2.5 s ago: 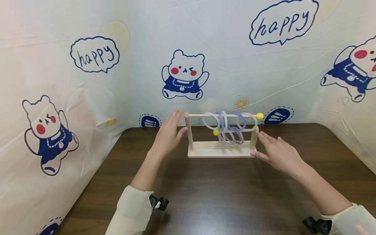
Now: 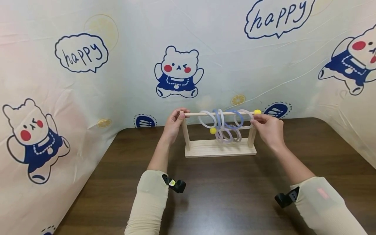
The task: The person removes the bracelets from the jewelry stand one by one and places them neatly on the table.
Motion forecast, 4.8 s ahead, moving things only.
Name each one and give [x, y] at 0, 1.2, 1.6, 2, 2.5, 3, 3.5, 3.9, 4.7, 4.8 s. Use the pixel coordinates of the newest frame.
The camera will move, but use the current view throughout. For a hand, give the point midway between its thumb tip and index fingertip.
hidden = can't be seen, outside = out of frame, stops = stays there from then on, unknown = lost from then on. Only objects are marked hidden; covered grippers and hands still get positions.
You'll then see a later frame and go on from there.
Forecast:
pale lavender bangle: [244, 119] [247, 115] [249, 114] [251, 113] [257, 113] [264, 113] [270, 105] [256, 109] [227, 132] [225, 134]
right hand: [247, 118] [250, 116] [253, 115] [255, 115] [259, 115] [267, 113] [273, 108] [260, 111] [232, 132] [229, 134]

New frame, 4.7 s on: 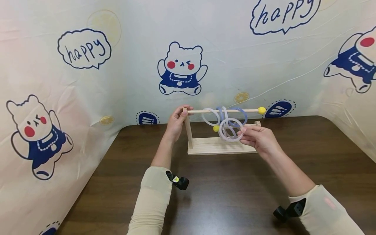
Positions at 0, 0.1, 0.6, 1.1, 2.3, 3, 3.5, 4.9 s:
pale lavender bangle: [231, 130] [229, 132] [216, 144] [208, 161] [209, 169] stops
right hand: [236, 130] [233, 132] [220, 144] [211, 158] [211, 167] [212, 168] [213, 167] [216, 142]

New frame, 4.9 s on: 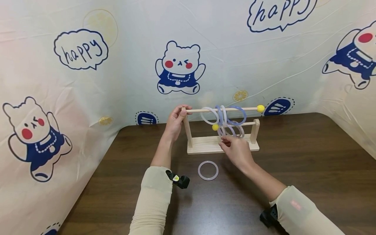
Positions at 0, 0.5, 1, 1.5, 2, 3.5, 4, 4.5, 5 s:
blue bangle: [236, 116] [236, 116] [236, 116] [236, 116] [236, 116] [243, 112] [247, 112] [253, 110] [257, 109]
right hand: [215, 141] [226, 130] [243, 117] [241, 116] [240, 117] [246, 115] [250, 115] [254, 114] [258, 113]

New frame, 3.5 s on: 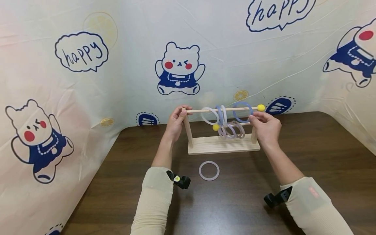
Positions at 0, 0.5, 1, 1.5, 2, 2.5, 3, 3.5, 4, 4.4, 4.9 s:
blue bangle: [243, 112] [247, 112] [252, 110] [257, 108] [265, 107] [272, 104] [268, 103] [256, 109] [248, 119] [241, 126] [236, 133]
right hand: [246, 115] [250, 115] [254, 113] [258, 113] [264, 111] [273, 107] [271, 108] [261, 113] [252, 120] [246, 126] [241, 131]

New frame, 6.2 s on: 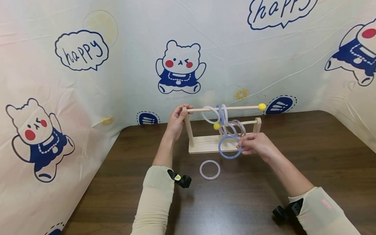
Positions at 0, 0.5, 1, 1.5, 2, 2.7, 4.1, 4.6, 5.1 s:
blue bangle: [230, 147] [229, 156] [230, 162] [231, 165] stops
right hand: [234, 145] [233, 152] [233, 157] [233, 160] [234, 161] [235, 162] [230, 150] [229, 143] [228, 132]

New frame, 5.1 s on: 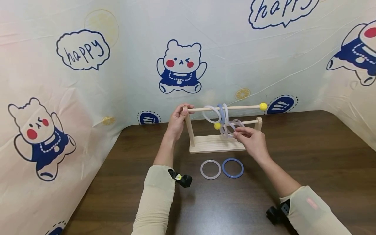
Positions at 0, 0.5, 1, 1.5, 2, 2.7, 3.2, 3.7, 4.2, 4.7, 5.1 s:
translucent white bangle: [226, 114] [226, 114] [226, 114] [226, 114] [226, 114] [229, 113] [231, 111] [232, 109] [234, 110] [236, 110] [239, 111]
right hand: [229, 131] [229, 124] [225, 119] [222, 118] [222, 117] [224, 116] [226, 114] [227, 113] [229, 113] [232, 114] [235, 114]

